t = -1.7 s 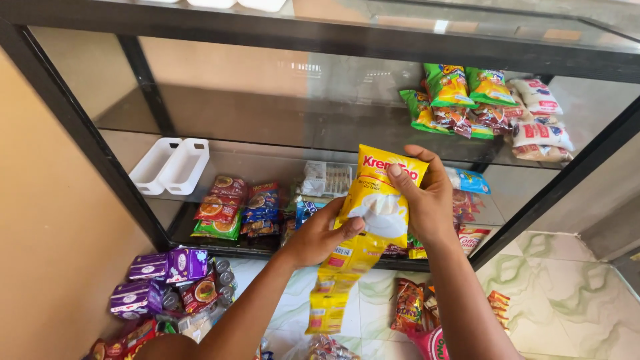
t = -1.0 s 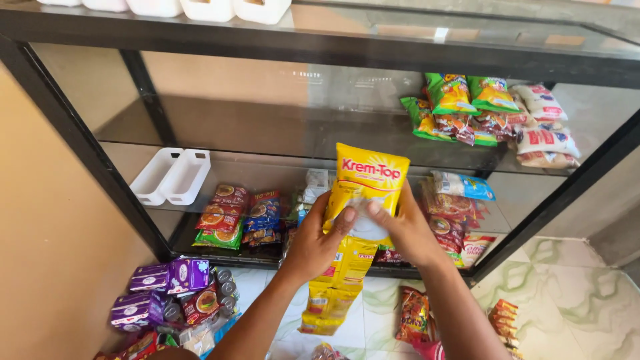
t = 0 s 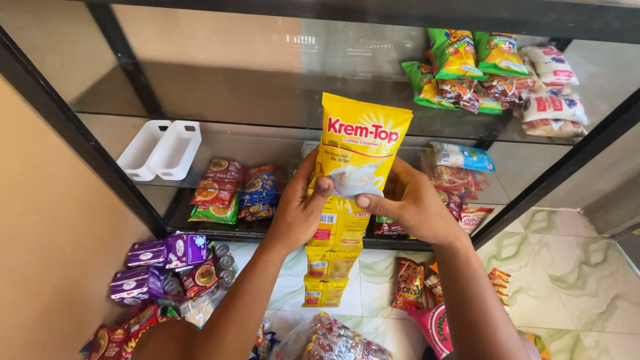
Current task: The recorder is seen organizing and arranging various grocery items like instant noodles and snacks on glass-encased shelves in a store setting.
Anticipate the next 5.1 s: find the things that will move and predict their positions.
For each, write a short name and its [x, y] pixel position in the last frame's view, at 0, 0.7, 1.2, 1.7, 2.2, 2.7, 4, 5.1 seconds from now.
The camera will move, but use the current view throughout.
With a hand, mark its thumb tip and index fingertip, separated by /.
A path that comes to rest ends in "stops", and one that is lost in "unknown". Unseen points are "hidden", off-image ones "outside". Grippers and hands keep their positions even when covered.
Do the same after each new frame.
yellow Krem-Top creamer sachet strip: [352, 180] [352, 175] [361, 182] [391, 177] [387, 203] [382, 198] [377, 182] [361, 190]
left hand: [328, 178]/[329, 148] [330, 179]/[329, 146] [350, 198]/[335, 145] [356, 221]/[361, 192] [356, 228]/[370, 190] [351, 210]/[371, 189] [352, 200]/[353, 172] [338, 202]/[343, 163]
right hand: [361, 199]/[359, 167] [362, 199]/[361, 163] [367, 209]/[372, 165] [397, 176]/[410, 151] [413, 168]/[435, 153] [410, 159]/[434, 157] [421, 199]/[424, 131] [360, 219]/[376, 154]

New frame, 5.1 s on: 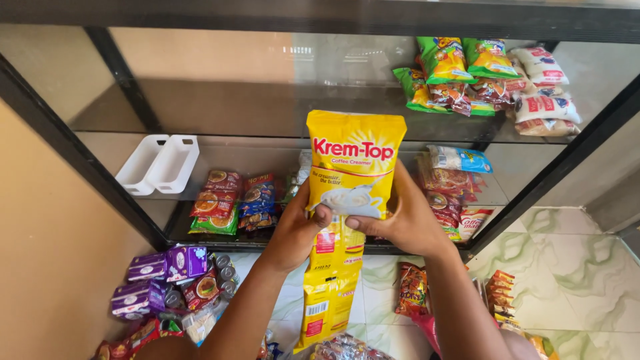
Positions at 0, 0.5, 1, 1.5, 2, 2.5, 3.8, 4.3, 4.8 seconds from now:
yellow Krem-Top creamer sachet strip: [348, 195] [347, 184] [366, 182] [400, 178] [371, 183] [338, 185] [350, 196] [336, 203] [343, 221]
left hand: [326, 209]/[330, 170] [319, 203]/[332, 175] [334, 214]/[337, 172] [332, 235]/[351, 210] [293, 181]/[331, 179] [319, 193]/[330, 166] [330, 242]/[304, 156] [304, 202]/[292, 160] [286, 187]/[321, 184]
right hand: [348, 225]/[361, 159] [354, 229]/[365, 149] [351, 220]/[364, 166] [387, 197]/[414, 154] [398, 174]/[421, 175] [371, 198]/[388, 170] [368, 231]/[396, 141] [351, 253]/[394, 144] [363, 266]/[372, 183]

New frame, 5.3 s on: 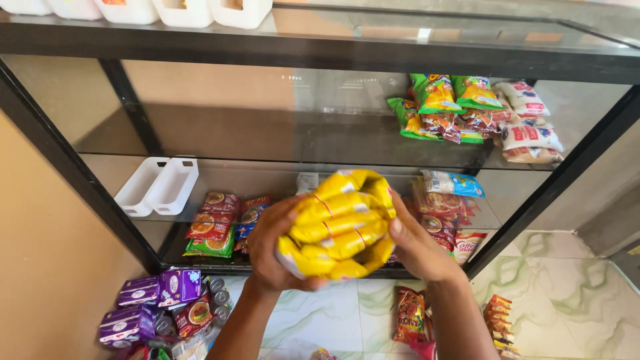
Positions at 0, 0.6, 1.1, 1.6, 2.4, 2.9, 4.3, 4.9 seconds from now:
yellow Krem-Top creamer sachet strip: [337, 226] [327, 235] [323, 230] [338, 216] [345, 205] [331, 198] [308, 225] [317, 213]
left hand: [310, 273]/[285, 198] [315, 281]/[288, 220] [268, 201]/[297, 200] [284, 197]/[317, 193] [315, 247]/[298, 173] [303, 223]/[276, 173] [257, 200]/[272, 187] [254, 221]/[263, 178]
right hand: [397, 222]/[375, 188] [364, 219]/[354, 197] [352, 278]/[351, 192] [369, 248]/[371, 184] [371, 230]/[384, 174] [361, 225]/[371, 188] [334, 278]/[353, 203] [365, 224]/[331, 213]

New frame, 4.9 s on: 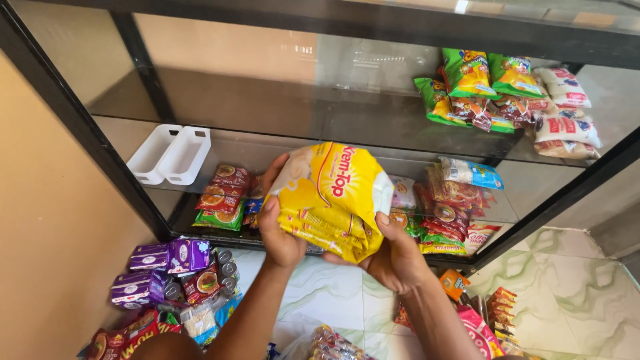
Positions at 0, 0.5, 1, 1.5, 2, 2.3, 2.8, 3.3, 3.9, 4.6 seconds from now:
yellow Krem-Top creamer sachet strip: [332, 200] [342, 218] [343, 224] [358, 218] [393, 229] [411, 205] [414, 161] [410, 157] [406, 153] [408, 164]
left hand: [269, 205]/[278, 160] [312, 198]/[308, 166] [280, 184]/[305, 166] [306, 188]/[336, 189] [362, 213]/[374, 206] [386, 191]/[385, 183] [408, 151]/[399, 146] [406, 160]/[382, 145] [404, 159]/[390, 143] [378, 221]/[378, 209]
right hand: [382, 214]/[345, 200] [364, 251]/[387, 173] [368, 264]/[399, 167] [392, 209]/[387, 198] [427, 218]/[418, 218] [445, 193]/[440, 194] [437, 155]/[439, 154] [433, 154]/[443, 154] [427, 168]/[429, 160] [431, 200]/[429, 192]

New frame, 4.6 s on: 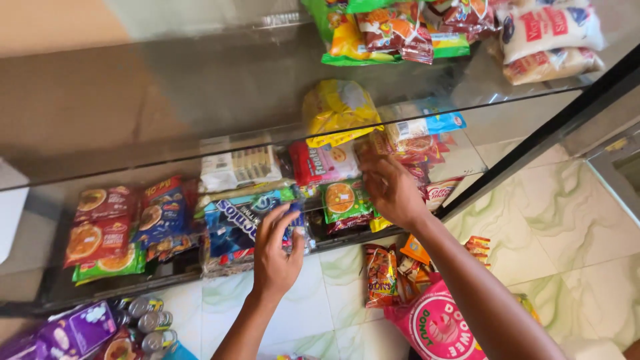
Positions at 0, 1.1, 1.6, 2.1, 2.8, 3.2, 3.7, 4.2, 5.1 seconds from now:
clear noodle pack with blue label: [180, 353] [180, 353] [200, 350] [215, 335] [200, 311] [225, 297] [264, 292] [235, 303] [247, 330]
left hand: [298, 230]/[295, 213] [236, 352]/[235, 341] [190, 355]/[175, 344] [202, 318]/[185, 317] [113, 270]/[143, 224] [161, 282]/[171, 270] [186, 278]/[202, 271] outside/[159, 260] [260, 358]/[249, 316]
right hand: [370, 178]/[364, 167] [276, 348]/[272, 342] outside/[226, 349] [246, 330]/[240, 324] [264, 351]/[266, 270] [312, 267]/[297, 270] [353, 241]/[340, 263] [334, 265]/[314, 273] [318, 272]/[308, 262]

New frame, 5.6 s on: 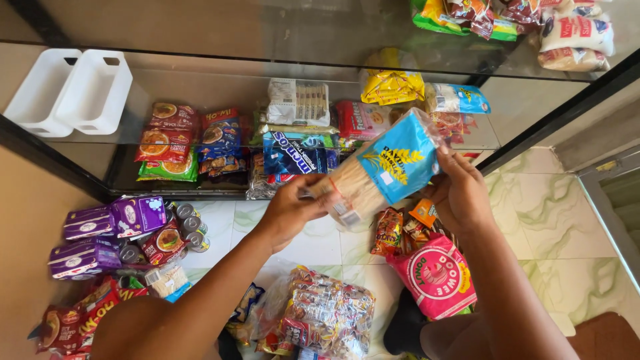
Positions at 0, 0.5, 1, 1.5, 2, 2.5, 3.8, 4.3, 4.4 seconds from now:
clear noodle pack with blue label: [378, 172] [369, 177] [369, 177] [371, 184] [376, 184] [376, 162] [362, 170] [368, 167] [367, 160]
left hand: [338, 203]/[333, 185] [321, 186]/[319, 177] [316, 184]/[319, 177] [318, 188]/[317, 185] [327, 191]/[327, 179] [310, 194]/[299, 140] [306, 178]/[308, 166] [304, 191]/[304, 148] [306, 194]/[301, 142]
right hand: [445, 150]/[428, 148] [409, 177]/[407, 166] [416, 177]/[419, 177] [434, 158]/[421, 166] [438, 159]/[438, 171] [447, 159]/[440, 144] [440, 166]/[427, 171] [435, 178]/[433, 166] [430, 181]/[432, 158]

